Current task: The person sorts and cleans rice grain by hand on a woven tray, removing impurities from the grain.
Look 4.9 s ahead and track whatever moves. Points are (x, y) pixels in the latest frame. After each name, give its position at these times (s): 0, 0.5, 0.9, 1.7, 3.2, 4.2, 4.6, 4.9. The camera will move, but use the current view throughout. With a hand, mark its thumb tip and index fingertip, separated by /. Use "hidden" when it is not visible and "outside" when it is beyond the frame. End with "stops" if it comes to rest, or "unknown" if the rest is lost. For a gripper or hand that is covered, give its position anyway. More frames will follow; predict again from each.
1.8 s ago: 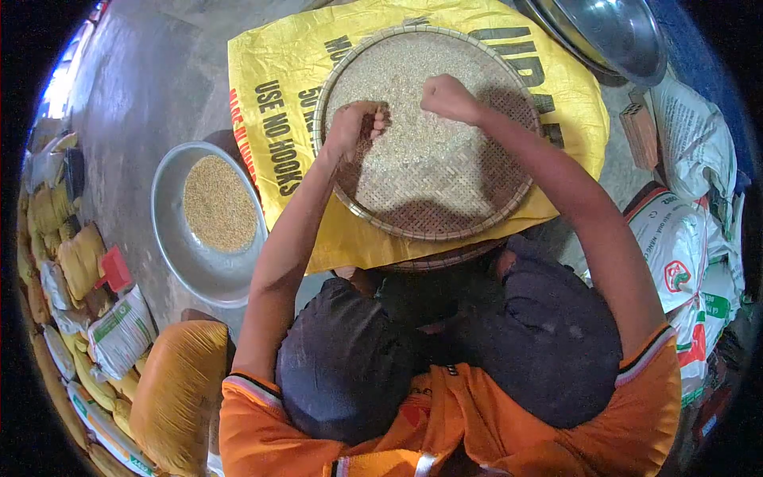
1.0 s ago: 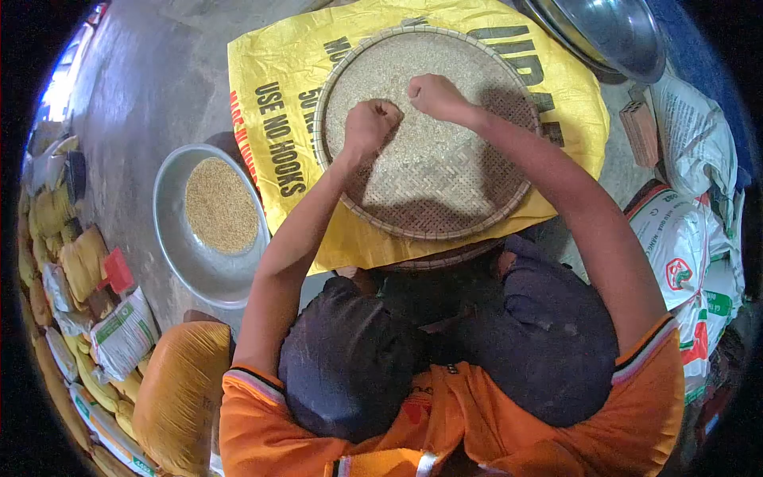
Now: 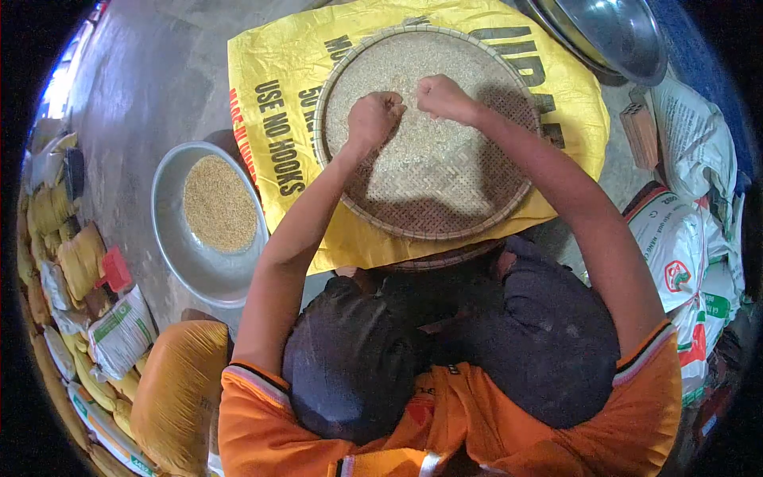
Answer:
left hand: (401, 109)/(393, 104) (380, 98)/(385, 107) (395, 114)/(388, 120) (396, 105)/(391, 110) (375, 96)/(381, 100) (390, 121)/(389, 125) (397, 128)/(394, 128) (374, 110)/(379, 115)
right hand: (420, 104)/(423, 104) (417, 97)/(420, 99) (419, 97)/(424, 99) (410, 93)/(414, 95) (419, 112)/(424, 112) (409, 110)/(413, 114) (419, 112)/(424, 115) (423, 122)/(425, 122)

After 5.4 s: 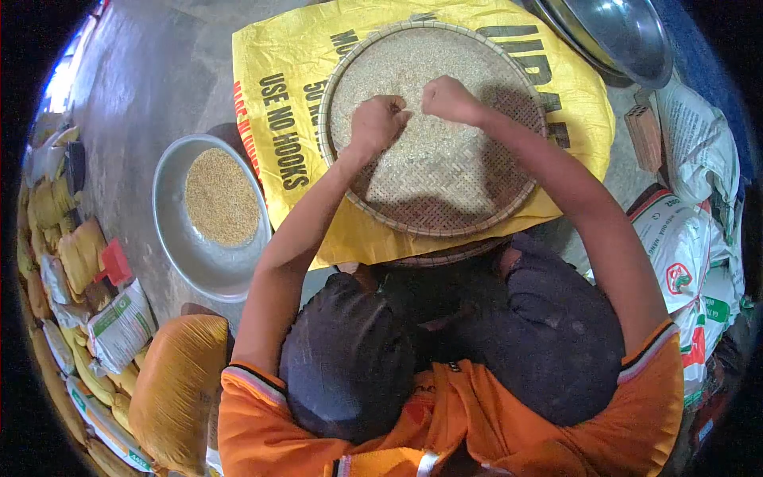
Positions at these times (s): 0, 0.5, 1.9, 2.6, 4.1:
left hand: (408, 116)/(403, 112) (375, 101)/(379, 110) (367, 113)/(378, 111) (239, 174)/(232, 161) (359, 153)/(351, 138)
right hand: (428, 103)/(430, 105) (421, 106)/(425, 107) (392, 139)/(385, 127) (534, 152)/(548, 142) (533, 137)/(543, 129)

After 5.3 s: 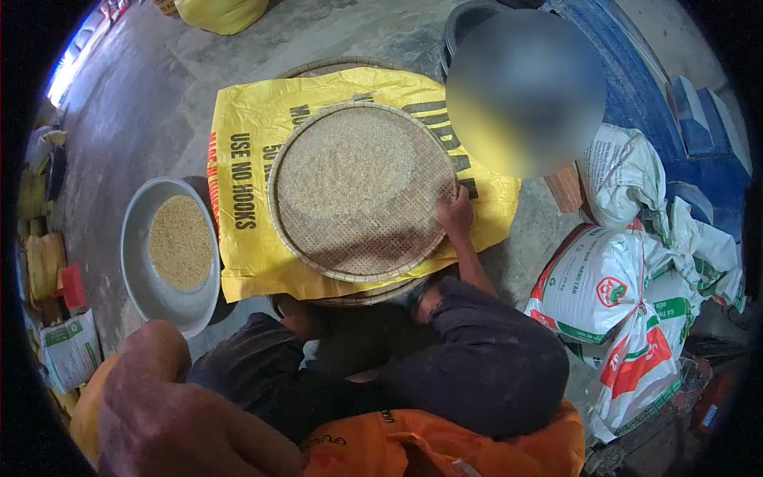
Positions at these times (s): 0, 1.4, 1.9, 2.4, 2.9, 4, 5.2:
round woven bamboo sieve tray with rice: (364, 191) (364, 191) (364, 191) (364, 191) (364, 191) (357, 195) (379, 209)
left hand: (305, 338)/(379, 338) (365, 402)/(426, 384) (251, 396)/(307, 388) (258, 365)/(311, 360) (219, 333)/(271, 333) (269, 207)/(263, 203) (294, 254)/(304, 253)
right hand: (438, 199)/(459, 188) (439, 200)/(460, 186) (436, 201)/(455, 186) (436, 201)/(454, 189) (437, 200)/(455, 186) (439, 192)/(448, 183) (469, 198)/(475, 184)

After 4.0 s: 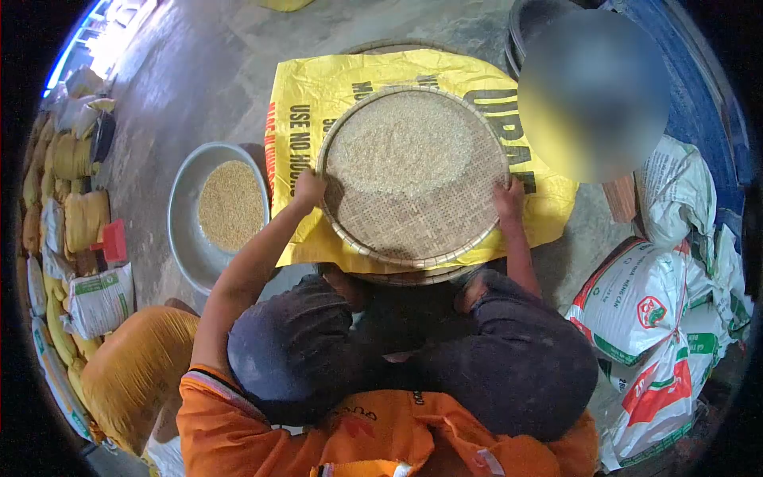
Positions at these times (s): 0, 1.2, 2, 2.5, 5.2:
round woven bamboo sieve tray with rice: (414, 175) (435, 192) (424, 174) (441, 185) (425, 189)
left hand: (323, 178)/(317, 174) (344, 227)/(354, 227) (347, 197)/(354, 193) (354, 201)/(360, 201) (343, 200)/(344, 199)
right hand: (496, 182)/(506, 175) (525, 191)/(532, 178) (516, 188)/(524, 178) (531, 194)/(537, 184) (515, 190)/(523, 179)

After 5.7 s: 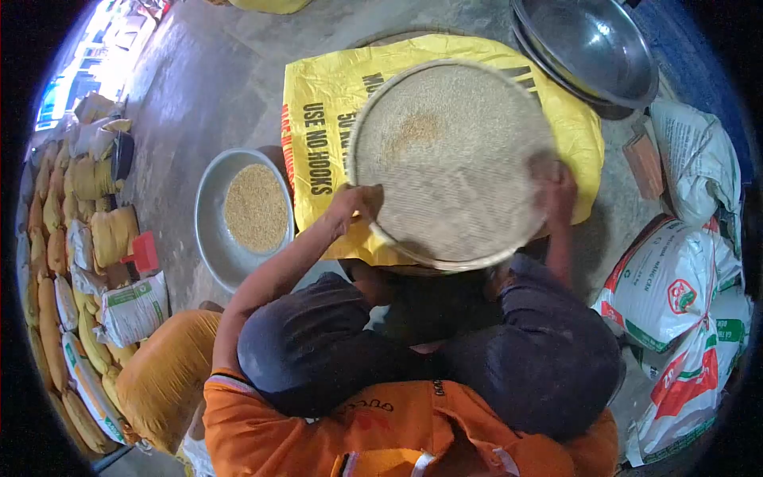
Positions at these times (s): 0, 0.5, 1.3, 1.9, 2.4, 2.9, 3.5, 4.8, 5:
round woven bamboo sieve tray with rice: (452, 165) (460, 180) (459, 176) stops
left hand: (373, 201)/(382, 202) (368, 204)/(378, 205) (381, 218)/(380, 227) (401, 164)/(396, 161) (410, 166)/(403, 154) (413, 161)/(409, 158) (402, 161)/(401, 163) (415, 162)/(405, 154) (413, 159)/(408, 161)
right hand: (547, 179)/(551, 162) (551, 184)/(555, 172) (550, 158)/(557, 148) (434, 150)/(433, 151) (419, 150)/(420, 150) (429, 142)/(426, 148) (423, 153)/(423, 153) stops

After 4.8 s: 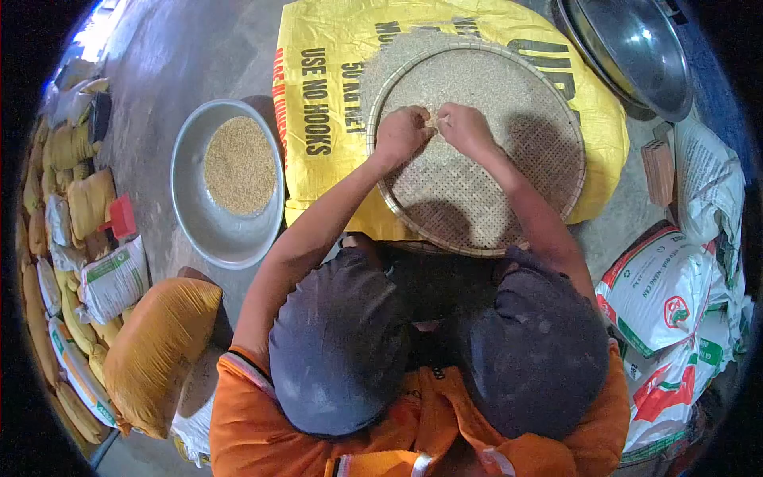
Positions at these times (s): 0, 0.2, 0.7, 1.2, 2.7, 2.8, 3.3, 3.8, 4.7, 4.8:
left hand: (434, 128)/(422, 117) (433, 124)/(425, 125) (418, 117)/(418, 123) (428, 129)/(423, 129) (410, 118)/(413, 120) (413, 120)/(415, 123) (426, 132)/(420, 134) (431, 134)/(422, 129) (422, 135)/(417, 138) (423, 136)/(416, 136)

